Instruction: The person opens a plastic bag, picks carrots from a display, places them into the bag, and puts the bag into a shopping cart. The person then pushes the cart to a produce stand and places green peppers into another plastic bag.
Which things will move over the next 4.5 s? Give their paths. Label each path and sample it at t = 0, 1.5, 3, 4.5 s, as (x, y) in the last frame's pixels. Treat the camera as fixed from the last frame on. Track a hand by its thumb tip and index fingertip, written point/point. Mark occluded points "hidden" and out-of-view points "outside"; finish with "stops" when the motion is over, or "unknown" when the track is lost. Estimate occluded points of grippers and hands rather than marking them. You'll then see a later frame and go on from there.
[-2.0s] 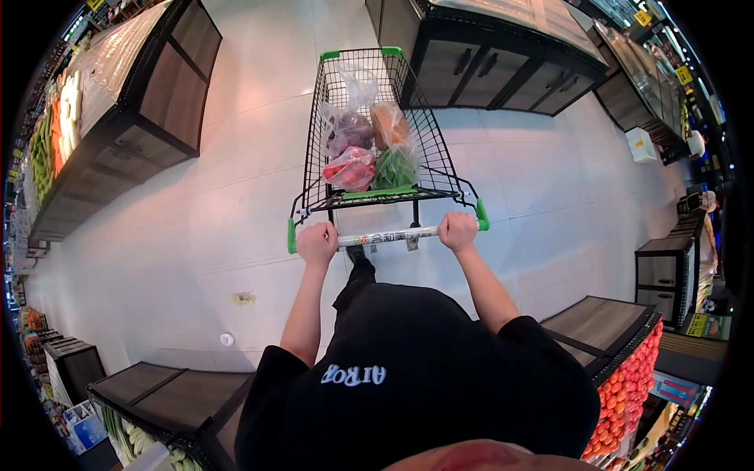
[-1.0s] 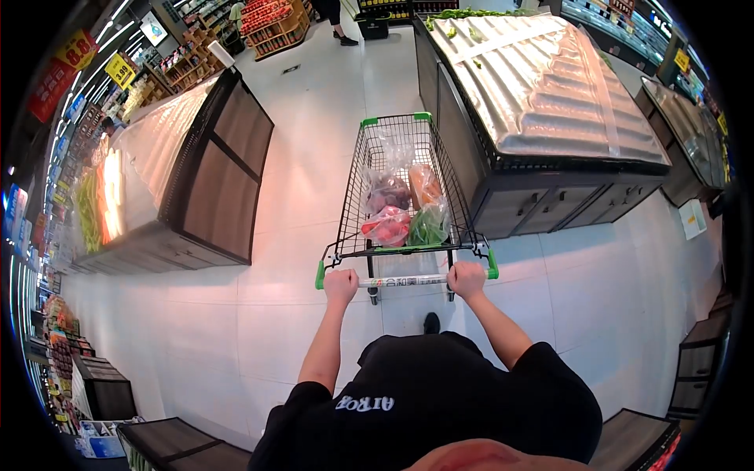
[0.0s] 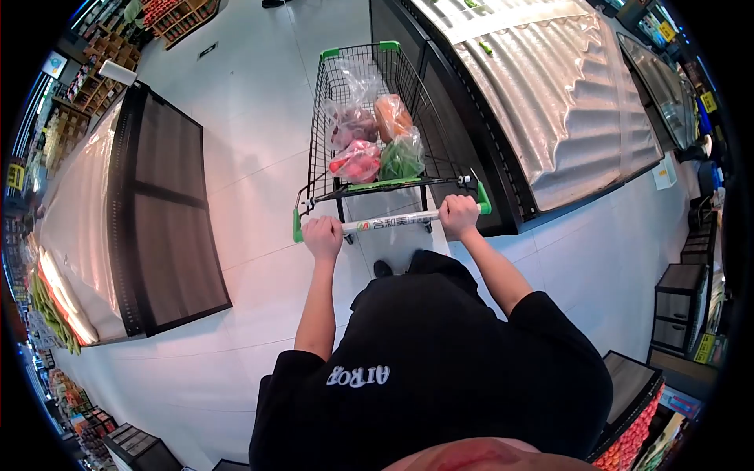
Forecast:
black wire shopping cart with green trim: (375, 139) (323, 6) outside outside
left hand: (334, 219)/(332, 227) (292, 44)/(290, 50) outside outside
right hand: (444, 202)/(448, 208) (368, 32)/(371, 34) outside outside

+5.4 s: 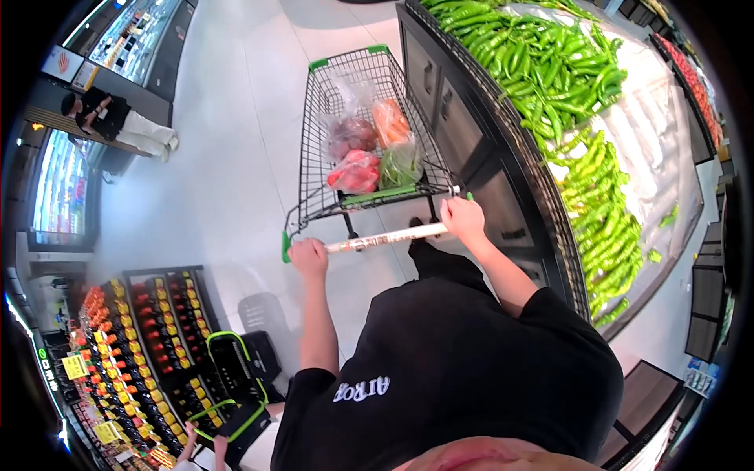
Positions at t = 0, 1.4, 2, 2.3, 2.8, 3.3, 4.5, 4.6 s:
black wire shopping cart with green trim: (363, 147) (328, 33) (340, 10) (348, 0) outside outside outside outside
clear plastic bag of green peppers: (401, 166) (401, 166) (401, 166) (401, 166) (401, 166) (401, 166) (440, 7) (443, 11)
left hand: (315, 240)/(319, 247) (263, 55)/(265, 62) (278, 19)/(278, 27) (286, 4)/(285, 11) outside outside (435, 4)/(432, 4) (436, 5)/(433, 6)
right hand: (443, 202)/(452, 212) (351, 44)/(356, 52) (343, 29)/(350, 39) (339, 14)/(344, 25) outside/(345, 1) outside (346, 13)/(336, 14) outside

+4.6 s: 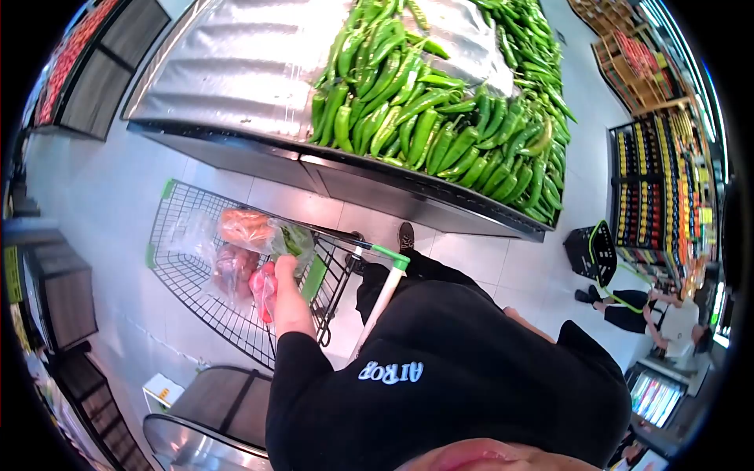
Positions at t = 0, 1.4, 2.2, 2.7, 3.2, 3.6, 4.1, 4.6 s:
clear plastic bag of green peppers: (291, 243) (348, 268) (451, 118) (465, 101) (470, 98) (447, 92) (461, 104) (446, 103)
left hand: (293, 258)/(292, 262) (280, 371)/(296, 339) (537, 118)/(521, 169) (533, 120)/(533, 145) (530, 139)/(519, 163) (516, 153)/(499, 165) (449, 121)/(414, 118) (430, 101)/(412, 105)
right hand: (495, 313)/(500, 317) (393, 223)/(347, 232) (474, 126)/(424, 131) (519, 125)/(484, 103) (518, 104)/(501, 95) (497, 121)/(491, 129) (493, 109)/(502, 122) (472, 105)/(484, 116)

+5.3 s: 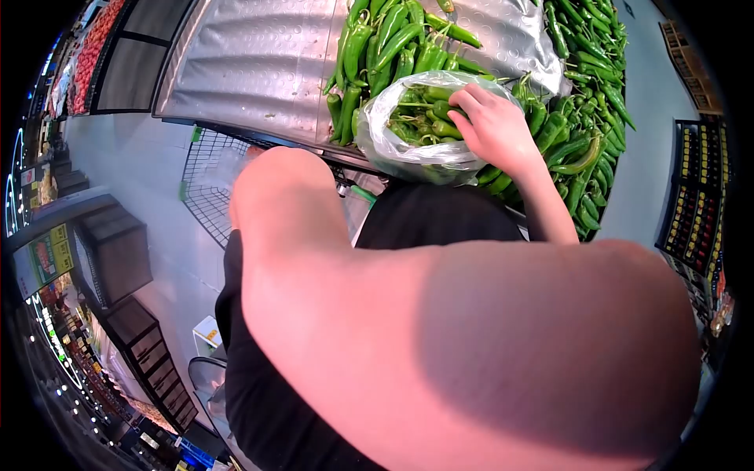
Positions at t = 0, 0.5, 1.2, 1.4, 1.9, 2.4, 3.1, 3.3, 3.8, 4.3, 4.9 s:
clear plastic bag of green peppers: (426, 127) (421, 126) (453, 121) (463, 125) (463, 125) (457, 120) (435, 117) (438, 115) (369, 115) (390, 116) (460, 104)
long green pepper: hidden hidden (500, 106) (510, 99) (491, 113) (508, 123) (566, 92) (572, 99) (480, 83) (449, 66) (449, 66)
left hand: (566, 364)/(557, 357) (565, 349)/(545, 355) (435, 115)/(428, 85) (462, 138)/(455, 85) (440, 121)/(437, 101) (462, 162)/(450, 145) (353, 133)/(366, 145) (327, 126)/(327, 127) (215, 162)/(240, 156) (299, 131)/(305, 155) (494, 187)/(492, 178)
right hand: (455, 114)/(459, 106) (446, 118)/(452, 103) (488, 123)/(490, 90) (540, 124)/(539, 97) (528, 134)/(525, 105) (514, 128)/(516, 108) (571, 96)/(573, 89) (574, 101)/(575, 95) (474, 82)/(483, 85) (471, 104)/(474, 90) (497, 166)/(485, 133)

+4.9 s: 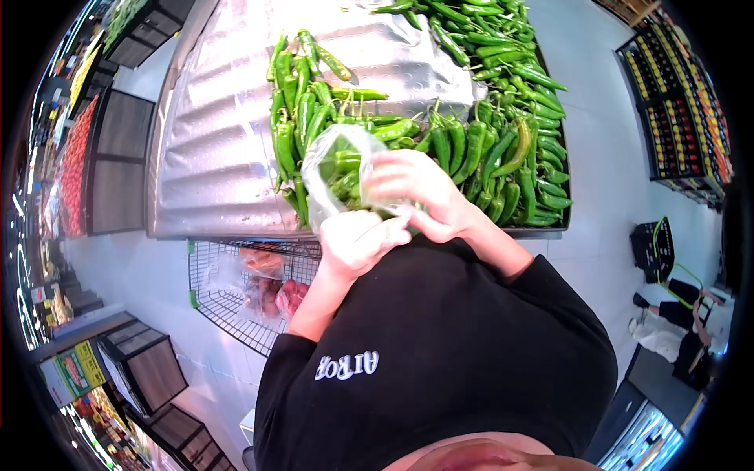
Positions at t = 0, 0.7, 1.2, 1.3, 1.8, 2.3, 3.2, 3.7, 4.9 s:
clear plastic bag of green peppers: (348, 179) (360, 207) (351, 206) (347, 206) (351, 206) (352, 203) stops
dark green pepper: hidden hidden (352, 223) (348, 224) (344, 207) (347, 196) (395, 90) (357, 96) (367, 94)
light green pepper: (359, 94) (359, 94) (359, 94) (359, 94) (359, 94) (359, 94) (359, 94) (359, 94) (381, 63)
left hand: (408, 230)/(401, 224) (357, 233)/(342, 246) (371, 257)/(357, 256) (357, 245)/(348, 247) (363, 223)/(347, 190) (358, 215)/(348, 199) (374, 230)/(372, 221) (358, 227)/(360, 218) (360, 224)/(360, 215)
right hand: (401, 212)/(377, 191) (407, 187)/(408, 182) (374, 222)/(360, 213) (383, 221)/(366, 211) (424, 178)/(415, 152) (417, 179)/(403, 159) (416, 76)/(428, 61) (378, 81)/(387, 69) (388, 75)/(392, 62)

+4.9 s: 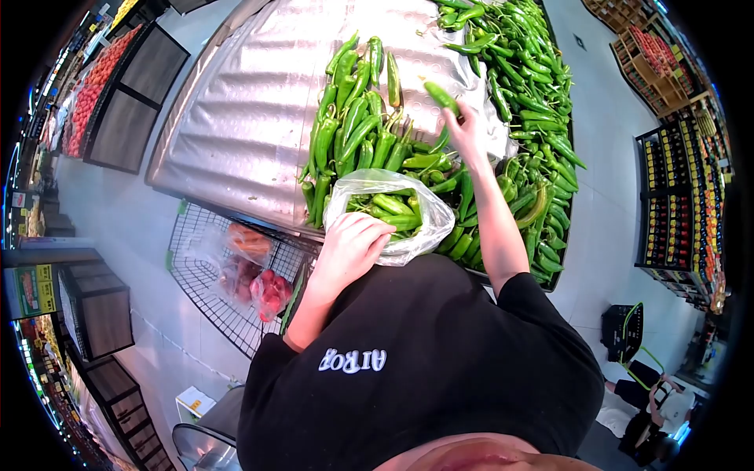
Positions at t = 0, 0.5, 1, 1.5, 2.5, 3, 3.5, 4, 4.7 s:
light green pepper: (442, 97) (418, 118) (412, 121) (420, 114) (428, 124) stops
long green pepper: hidden hidden hidden (399, 222) (382, 236) (408, 196) (426, 200) (447, 138) (437, 132)
right hand: (445, 110)/(451, 99) (424, 140)/(429, 119) (419, 126)/(419, 122) (422, 119)/(420, 114) (401, 246)/(400, 229) (400, 225)/(396, 205) (428, 212)/(415, 193) (433, 155)/(442, 143) (391, 233)/(385, 215)

